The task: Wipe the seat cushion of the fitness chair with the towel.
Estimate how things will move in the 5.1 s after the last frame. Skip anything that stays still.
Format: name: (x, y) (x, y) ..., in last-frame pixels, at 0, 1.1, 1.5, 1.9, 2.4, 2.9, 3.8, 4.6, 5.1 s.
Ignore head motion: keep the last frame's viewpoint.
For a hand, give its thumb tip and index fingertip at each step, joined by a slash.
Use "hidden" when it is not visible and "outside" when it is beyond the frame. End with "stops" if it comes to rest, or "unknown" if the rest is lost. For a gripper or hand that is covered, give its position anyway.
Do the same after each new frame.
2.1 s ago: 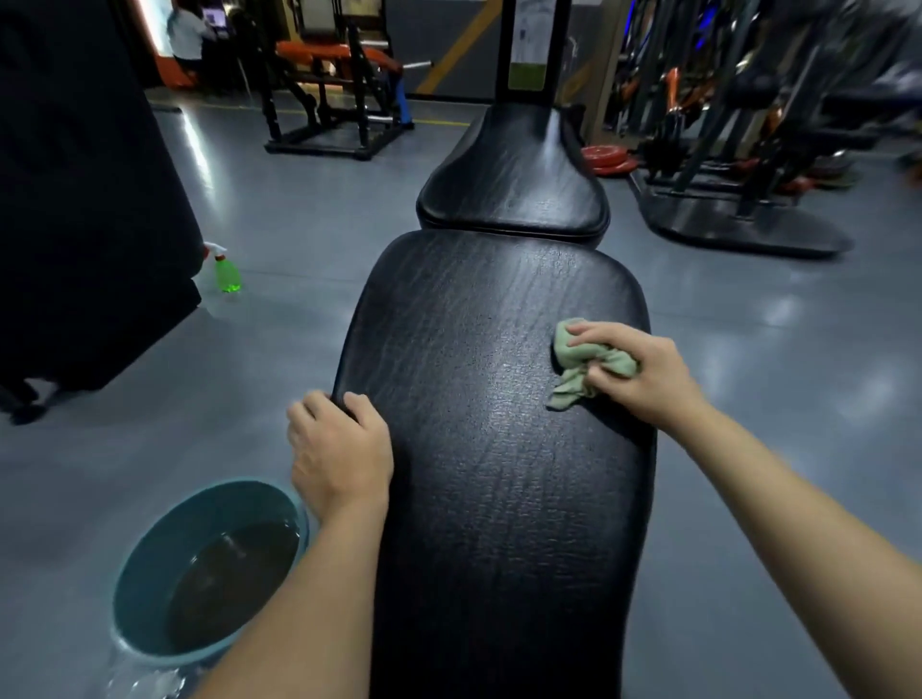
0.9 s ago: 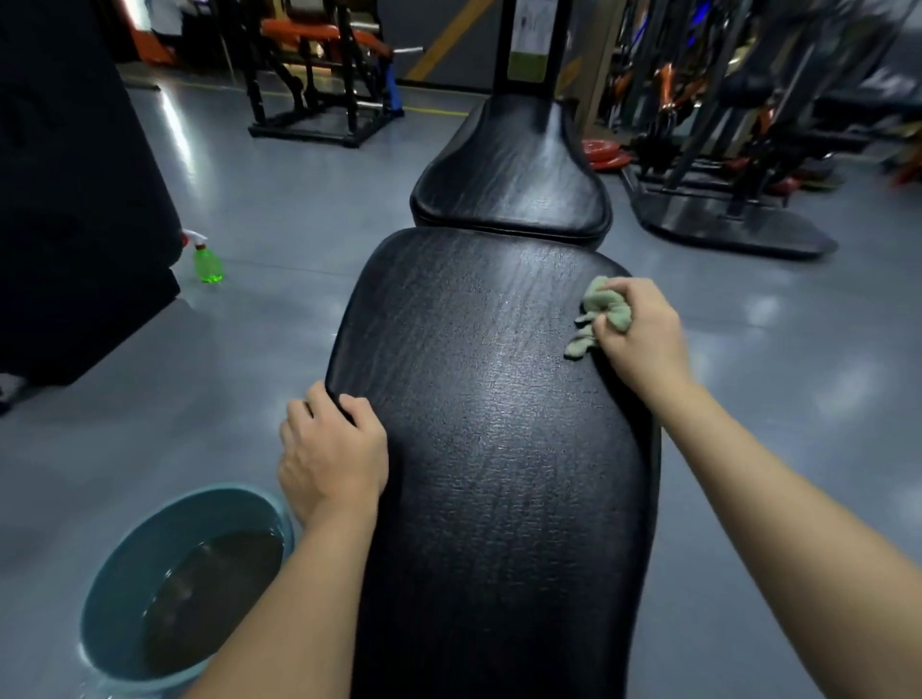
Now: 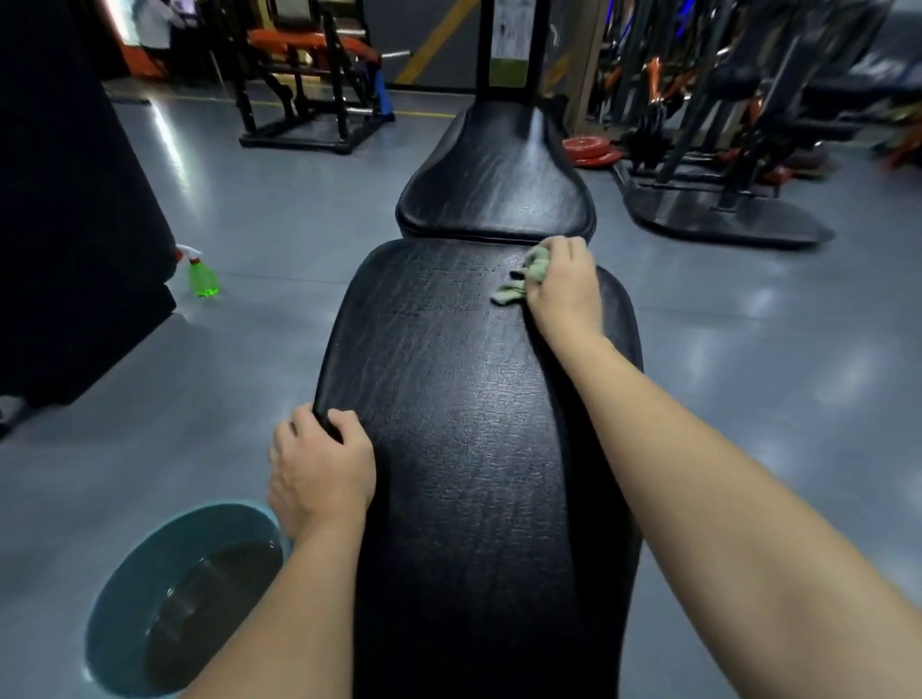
light green towel: (532, 271) (561, 260) (609, 325) (602, 327) (583, 267) (599, 341) (594, 345) (598, 273) (609, 458)
left hand: (331, 411)/(319, 416) (330, 410)/(320, 420) (330, 412)/(317, 423) (328, 408)/(315, 418) (334, 397)/(318, 411) (372, 407)/(355, 373) (358, 403)/(354, 365) (366, 404)/(351, 367) (366, 406)/(352, 370)
right hand: (538, 279)/(544, 260) (552, 274)/(558, 255) (590, 350)/(609, 321) (597, 336)/(602, 317) (581, 270)/(592, 256) (584, 345)/(585, 324) (582, 372)/(601, 322) (591, 282)/(606, 276) (596, 480)/(612, 442)

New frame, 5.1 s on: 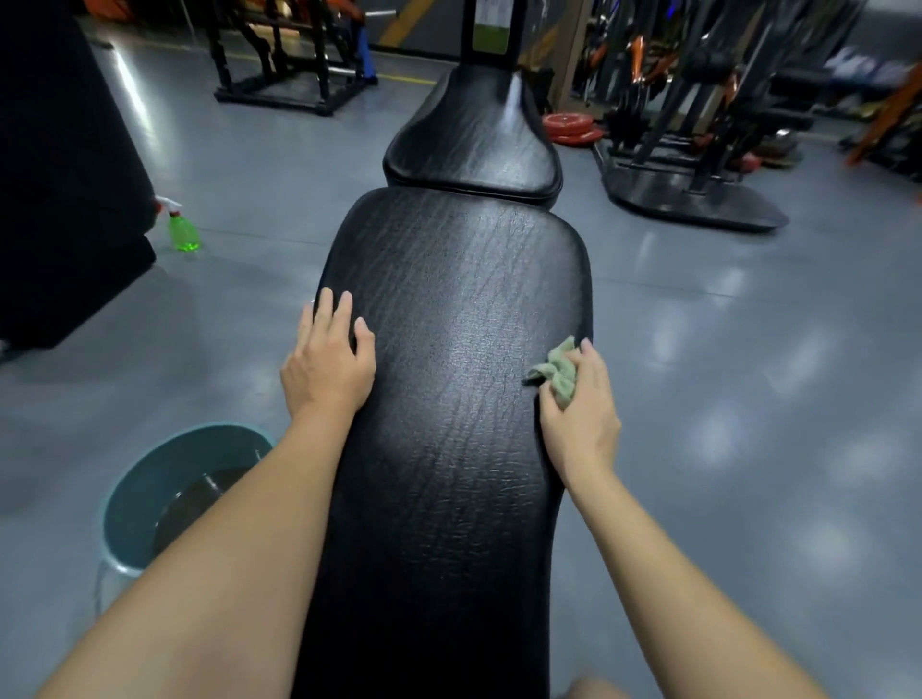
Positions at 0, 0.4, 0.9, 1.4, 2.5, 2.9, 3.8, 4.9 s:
light green towel: (559, 370) (558, 350) (560, 229) (565, 414) (568, 274) (553, 423) (537, 215) (533, 220)
right hand: (548, 388)/(561, 358) (551, 364)/(558, 338) (552, 237)/(565, 230) (539, 410)/(544, 413) (565, 272)/(562, 266) (538, 428)/(540, 407) (527, 217)/(538, 209) (522, 222)/(526, 213)

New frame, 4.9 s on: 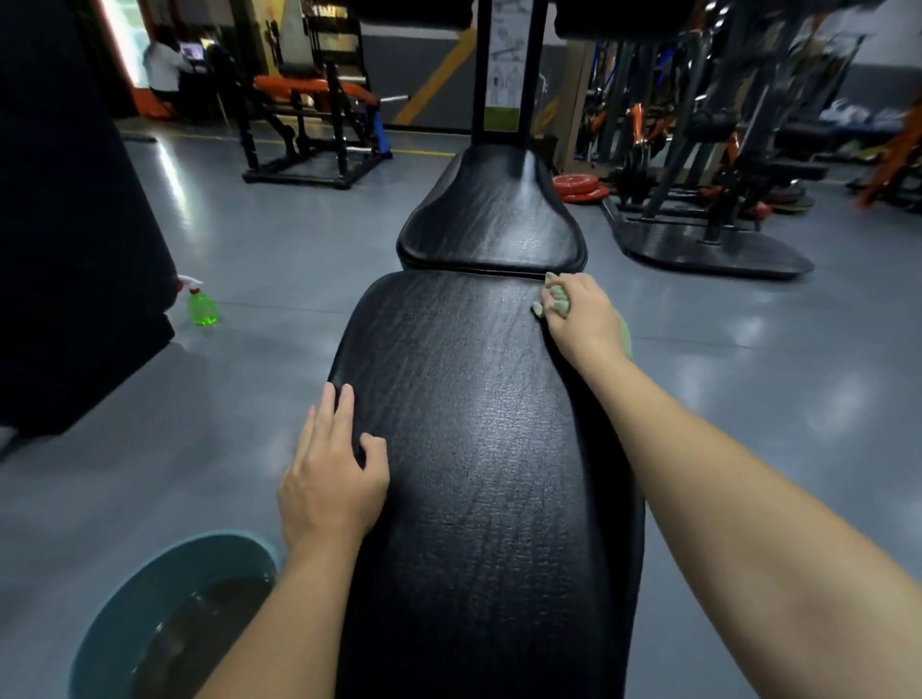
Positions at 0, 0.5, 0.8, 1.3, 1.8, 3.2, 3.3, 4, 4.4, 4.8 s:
light green towel: (559, 300) (566, 400) (554, 384) (539, 292) (541, 297) (546, 437) (552, 475) (561, 476) (571, 598) (570, 534)
left hand: (365, 438)/(343, 386) (364, 441)/(346, 397) (371, 431)/(354, 390) (368, 429)/(358, 384) (370, 434)/(358, 390) (377, 461)/(357, 411) (378, 461)/(357, 411) (373, 461)/(357, 412) (373, 460)/(354, 410) (409, 477)/(414, 428)
right hand: (547, 303)/(550, 292) (546, 416)/(550, 388) (539, 399)/(540, 371) (531, 297)/(534, 284) (533, 299)/(539, 287) (535, 444)/(537, 427) (541, 487)/(539, 468) (546, 486)/(554, 460) (564, 623)/(554, 585) (562, 560)/(553, 531)

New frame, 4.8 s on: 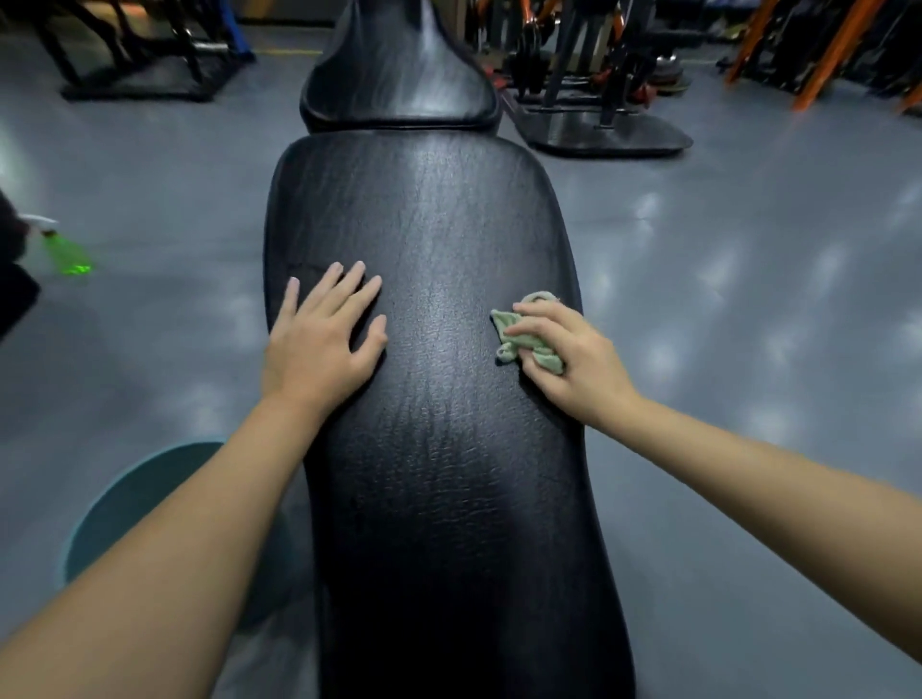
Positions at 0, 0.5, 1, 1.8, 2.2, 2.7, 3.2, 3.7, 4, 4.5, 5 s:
light green towel: (527, 334) (547, 391) (555, 401) (574, 543) (565, 572) (590, 628) (591, 658) (559, 494) (573, 668) (554, 524) (544, 486)
left hand: (375, 316)/(369, 277) (374, 316)/(372, 275) (399, 336)/(395, 287) (416, 357)/(394, 288) (417, 361)/(396, 290) (415, 359)/(397, 295) (414, 357)/(398, 295) (412, 359)/(398, 295) stops
right hand: (524, 355)/(513, 338) (542, 406)/(530, 391) (550, 417)/(542, 401) (562, 563)/(557, 548) (558, 610)/(556, 592) (586, 662)/(578, 643) (590, 695)/(560, 666) (547, 498)/(546, 491) outside/(558, 684) (533, 520)/(537, 510) (526, 483)/(527, 473)

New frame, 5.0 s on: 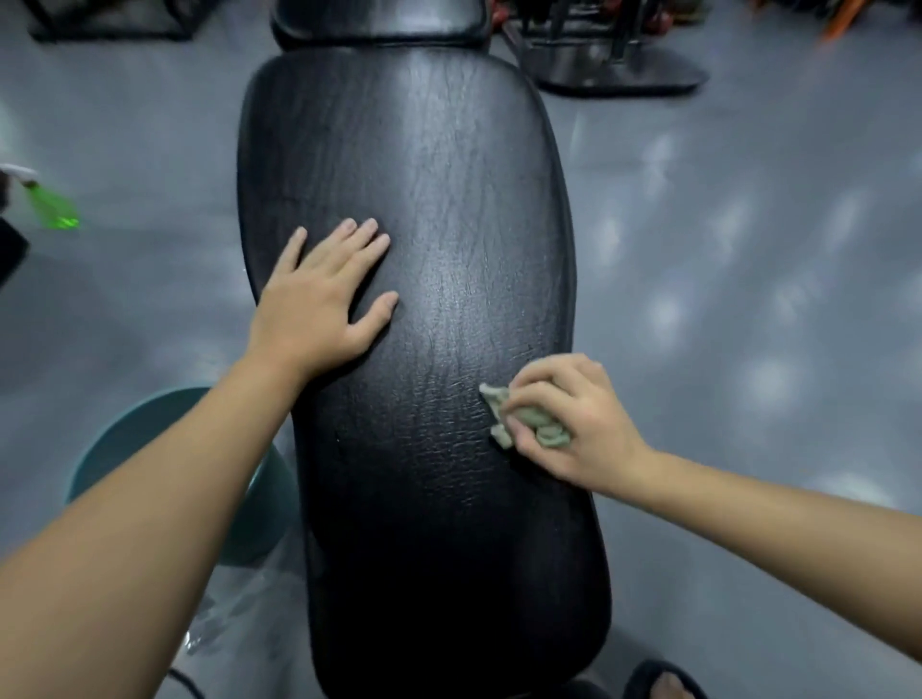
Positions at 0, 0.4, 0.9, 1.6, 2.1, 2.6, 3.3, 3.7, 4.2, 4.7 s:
light green towel: (527, 418) (494, 221) (462, 75) (462, 102) (480, 186) (448, 64) (477, 170) (494, 256) (466, 146) (462, 137)
left hand: (388, 292)/(378, 232) (388, 292)/(378, 233) (390, 290)/(381, 236) (380, 285)/(384, 236) (376, 285)/(381, 234) (369, 277)/(379, 230) (363, 277)/(380, 233) stops
right hand: (510, 415)/(511, 406) (488, 220)/(493, 217) (458, 66)/(464, 62) (446, 97)/(444, 95) (455, 195)/(456, 191) (434, 61)/(431, 57) (456, 178)/(454, 176) (472, 271)/(472, 266) (445, 146)/(443, 142) (436, 137)/(437, 140)

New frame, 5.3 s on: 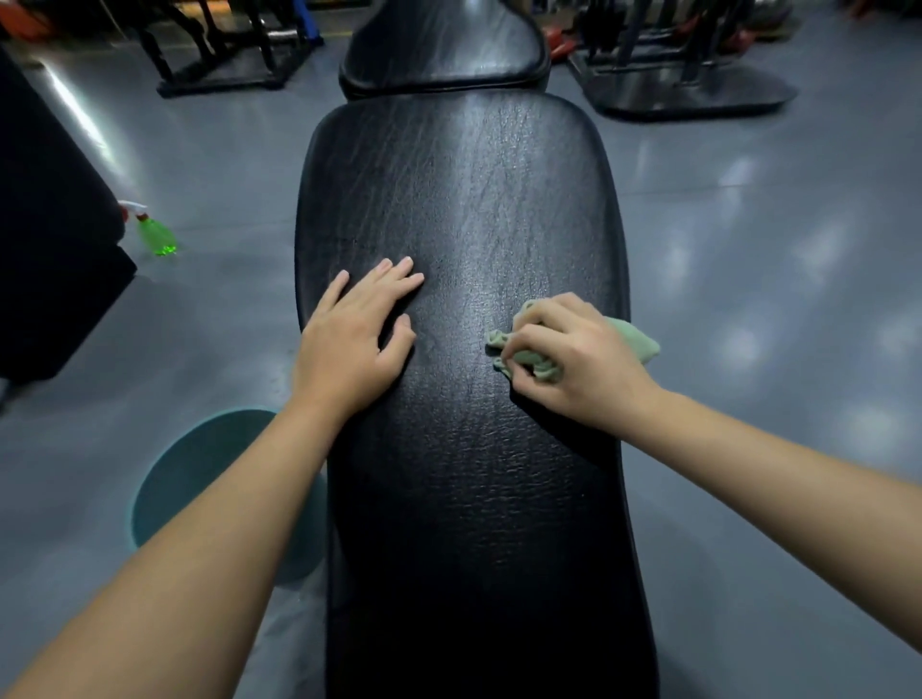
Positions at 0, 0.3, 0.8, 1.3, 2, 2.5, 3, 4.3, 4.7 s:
light green towel: (545, 349) (530, 315) (501, 177) (518, 266) (533, 320) (530, 360) (534, 390) outside (567, 693)
left hand: (400, 317)/(418, 274) (409, 315)/(418, 274) (400, 312)/(414, 272) (400, 313)/(415, 272) (406, 324)/(412, 274) (407, 333)/(409, 279) (400, 334)/(410, 280) (400, 329)/(404, 284) (395, 324)/(404, 286)
right hand: (512, 360)/(516, 357) (500, 326)/(504, 318) (473, 173)/(478, 172) (482, 270)/(499, 259) (510, 327)/(539, 308) (517, 362)/(536, 338) (523, 392)/(541, 372) outside/(566, 686) outside/(563, 687)

